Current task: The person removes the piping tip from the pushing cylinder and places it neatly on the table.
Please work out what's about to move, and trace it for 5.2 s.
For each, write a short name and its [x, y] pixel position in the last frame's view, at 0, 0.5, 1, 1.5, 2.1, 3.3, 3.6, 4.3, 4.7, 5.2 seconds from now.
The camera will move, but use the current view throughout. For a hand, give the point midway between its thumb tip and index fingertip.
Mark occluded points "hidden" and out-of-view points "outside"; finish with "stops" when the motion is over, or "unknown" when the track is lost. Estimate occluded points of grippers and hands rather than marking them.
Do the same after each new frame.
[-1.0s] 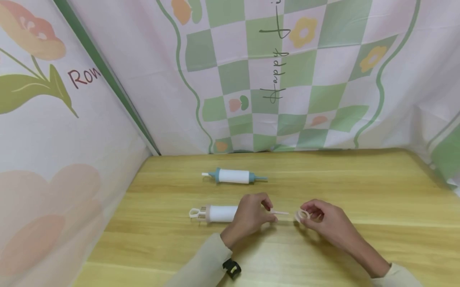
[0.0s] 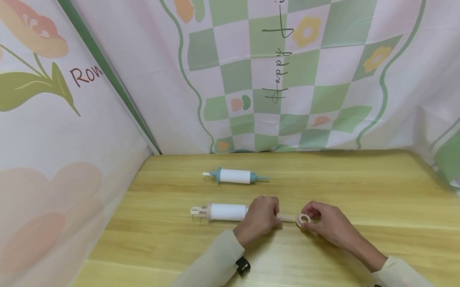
left hand: [290, 221] [292, 222] [291, 222] [291, 220] [286, 207] [243, 179] [228, 171] [219, 171] [222, 172] [225, 172]
right hand: [310, 220] [313, 220] [313, 221] [314, 214] [303, 200] [285, 180] [281, 176] [276, 173] [274, 172] [268, 174]

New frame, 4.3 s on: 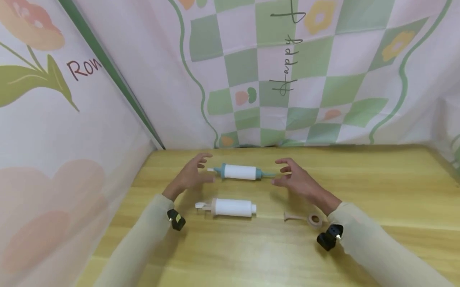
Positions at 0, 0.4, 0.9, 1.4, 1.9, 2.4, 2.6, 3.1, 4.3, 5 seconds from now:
white piping cylinder with teal plunger: [238, 171] [238, 171] [238, 171] [239, 173] [239, 172] [238, 172] [238, 170] [242, 170] [263, 178] [268, 191]
teal piping tip with collar: [263, 174] [263, 174] [263, 174] [261, 174] [262, 174] [261, 173] [262, 172] [268, 172] [297, 181] [303, 193]
left hand: [223, 168] [227, 169] [230, 168] [234, 171] [235, 172] [234, 171] [234, 171] [236, 169] [253, 176] [258, 189]
right hand: [283, 170] [281, 169] [275, 171] [269, 173] [267, 174] [268, 172] [269, 171] [274, 169] [301, 178] [309, 191]

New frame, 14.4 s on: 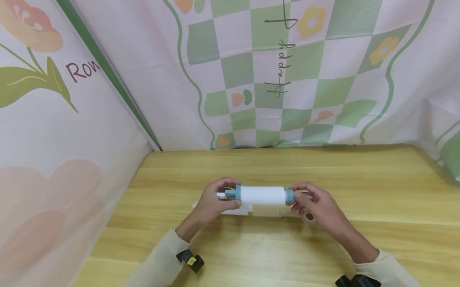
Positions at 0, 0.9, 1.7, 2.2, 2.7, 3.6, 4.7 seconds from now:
white piping cylinder with teal plunger: [260, 195] [259, 197] [257, 197] [256, 195] [250, 190] [240, 182] [232, 172]
left hand: [250, 194] [249, 195] [247, 195] [247, 194] [242, 190] [233, 185] [226, 175]

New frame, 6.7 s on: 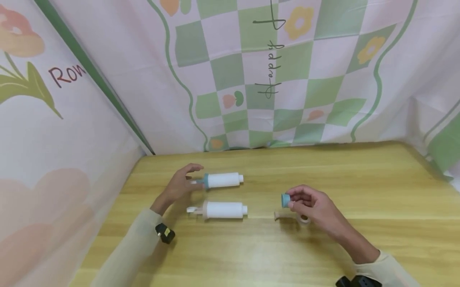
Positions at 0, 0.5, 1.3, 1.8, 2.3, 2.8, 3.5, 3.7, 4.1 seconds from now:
teal piping tip with collar: [287, 200] [282, 200] [278, 201] [275, 201] stops
left hand: [213, 176] [222, 177] [255, 192] [275, 199] [282, 202] [283, 203] [278, 198] stops
right hand: [297, 199] [294, 198] [289, 199] [287, 200] [287, 201] [286, 201] [296, 204] stops

